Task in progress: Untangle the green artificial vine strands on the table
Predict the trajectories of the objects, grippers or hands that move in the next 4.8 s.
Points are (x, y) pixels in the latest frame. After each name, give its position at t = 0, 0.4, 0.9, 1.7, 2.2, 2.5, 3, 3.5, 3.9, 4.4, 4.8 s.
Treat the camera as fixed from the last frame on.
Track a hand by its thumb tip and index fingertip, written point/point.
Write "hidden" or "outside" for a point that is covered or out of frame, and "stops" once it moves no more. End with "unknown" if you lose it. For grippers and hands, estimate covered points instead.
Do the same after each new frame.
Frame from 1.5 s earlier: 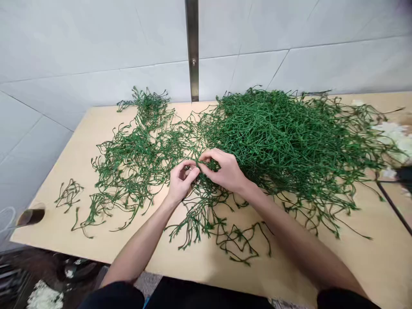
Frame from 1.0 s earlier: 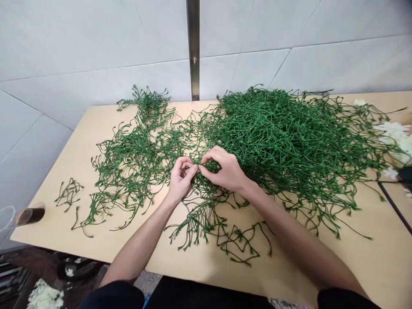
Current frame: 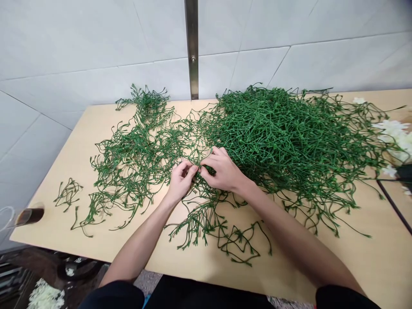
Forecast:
right hand: (202, 167)/(203, 173) (203, 168)/(206, 177) (204, 168)/(195, 170) (203, 172)/(213, 177) (206, 166)/(205, 174) (200, 166)/(196, 168) (200, 169)/(197, 170) (198, 167)/(199, 168) (199, 168)/(200, 168) (204, 163)/(203, 172) (204, 166)/(196, 165)

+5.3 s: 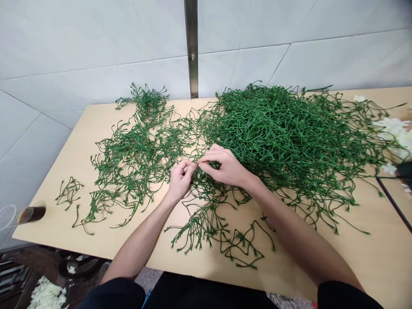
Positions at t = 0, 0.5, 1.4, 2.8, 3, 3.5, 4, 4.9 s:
left hand: (198, 163)/(194, 172) (201, 168)/(202, 174) (198, 166)/(198, 173) (199, 165)/(201, 169) (197, 164)/(200, 168) (199, 164)/(200, 170) (185, 159)/(184, 159) (196, 171)/(195, 162)
right hand: (200, 163)/(200, 170) (203, 170)/(211, 177) (200, 162)/(199, 162) (205, 161)/(202, 167) (203, 162)/(200, 165) (210, 158)/(203, 167) (197, 172)/(194, 168) (200, 171)/(197, 167)

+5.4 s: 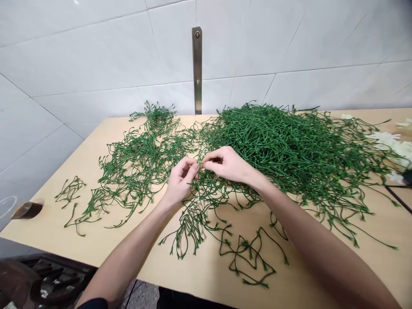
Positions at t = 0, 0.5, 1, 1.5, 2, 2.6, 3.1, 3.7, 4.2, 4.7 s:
small bunch of green artificial vine strands: (198, 204) (199, 203) (199, 203) (200, 204) (199, 206) (192, 194) (200, 186) stops
left hand: (201, 164)/(198, 170) (197, 160)/(194, 167) (196, 160)/(192, 174) (200, 162)/(192, 179) (202, 164)/(192, 178) (174, 146)/(178, 160) (197, 162)/(188, 158) (196, 161)/(195, 163) (199, 165)/(195, 174) (198, 161)/(194, 170)
right hand: (204, 164)/(204, 173) (198, 161)/(196, 169) (195, 165)/(190, 165) (198, 166)/(197, 175) (199, 167)/(202, 175) (199, 184)/(196, 182) (200, 164)/(198, 166) (199, 165)/(197, 166) (203, 168)/(202, 174) (207, 164)/(205, 172)

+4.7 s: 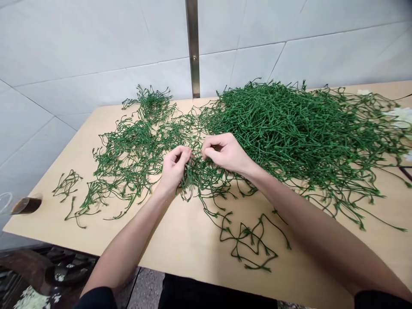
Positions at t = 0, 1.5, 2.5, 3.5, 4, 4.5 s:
left hand: (195, 148)/(192, 159) (198, 152)/(198, 157) (201, 155)/(199, 162) (200, 151)/(195, 154) (200, 150)/(197, 155) (204, 153)/(198, 156)
right hand: (206, 152)/(204, 160) (200, 159)/(198, 159) (203, 158)/(203, 166) (196, 159)/(199, 156) (197, 160)/(201, 160) (203, 155)/(205, 161)

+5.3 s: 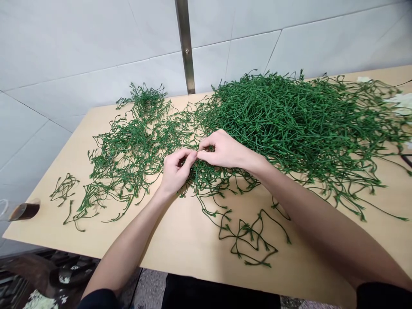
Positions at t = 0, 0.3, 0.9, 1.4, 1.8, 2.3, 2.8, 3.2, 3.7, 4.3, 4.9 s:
left hand: (199, 152)/(197, 161) (200, 152)/(196, 162) (192, 146)/(190, 156) (192, 145)/(190, 157) (192, 145)/(188, 157) (194, 147)/(191, 160) (197, 153)/(197, 161) (198, 151)/(195, 162) (198, 153)/(192, 161) (197, 152)/(191, 161) (191, 145)/(192, 152)
right hand: (199, 154)/(209, 161) (198, 153)/(202, 161) (190, 156)/(192, 152) (196, 151)/(191, 148) (193, 148)/(193, 159) (195, 148)/(197, 152) (200, 152)/(204, 160) (199, 153)/(202, 159) (200, 151)/(203, 159) (202, 151)/(199, 158) (188, 158)/(192, 159)

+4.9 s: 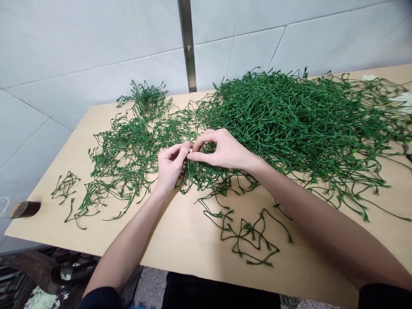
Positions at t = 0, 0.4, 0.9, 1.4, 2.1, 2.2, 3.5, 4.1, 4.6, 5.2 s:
left hand: (193, 143)/(194, 151) (194, 144)/(190, 148) (197, 148)/(192, 150) (197, 147)/(194, 152) (199, 148)/(196, 164) (199, 148)/(196, 164) (192, 143)/(192, 158) (194, 143)/(193, 161) (197, 147)/(193, 167) (195, 146)/(193, 167)
right hand: (190, 156)/(194, 157) (195, 147)/(197, 150) (192, 147)/(193, 154) (198, 150)/(195, 155) (200, 155)/(199, 162) (201, 154)/(202, 160) (202, 144)/(197, 149) (197, 149)/(193, 154) (196, 156)/(198, 160) (196, 154)/(200, 158)

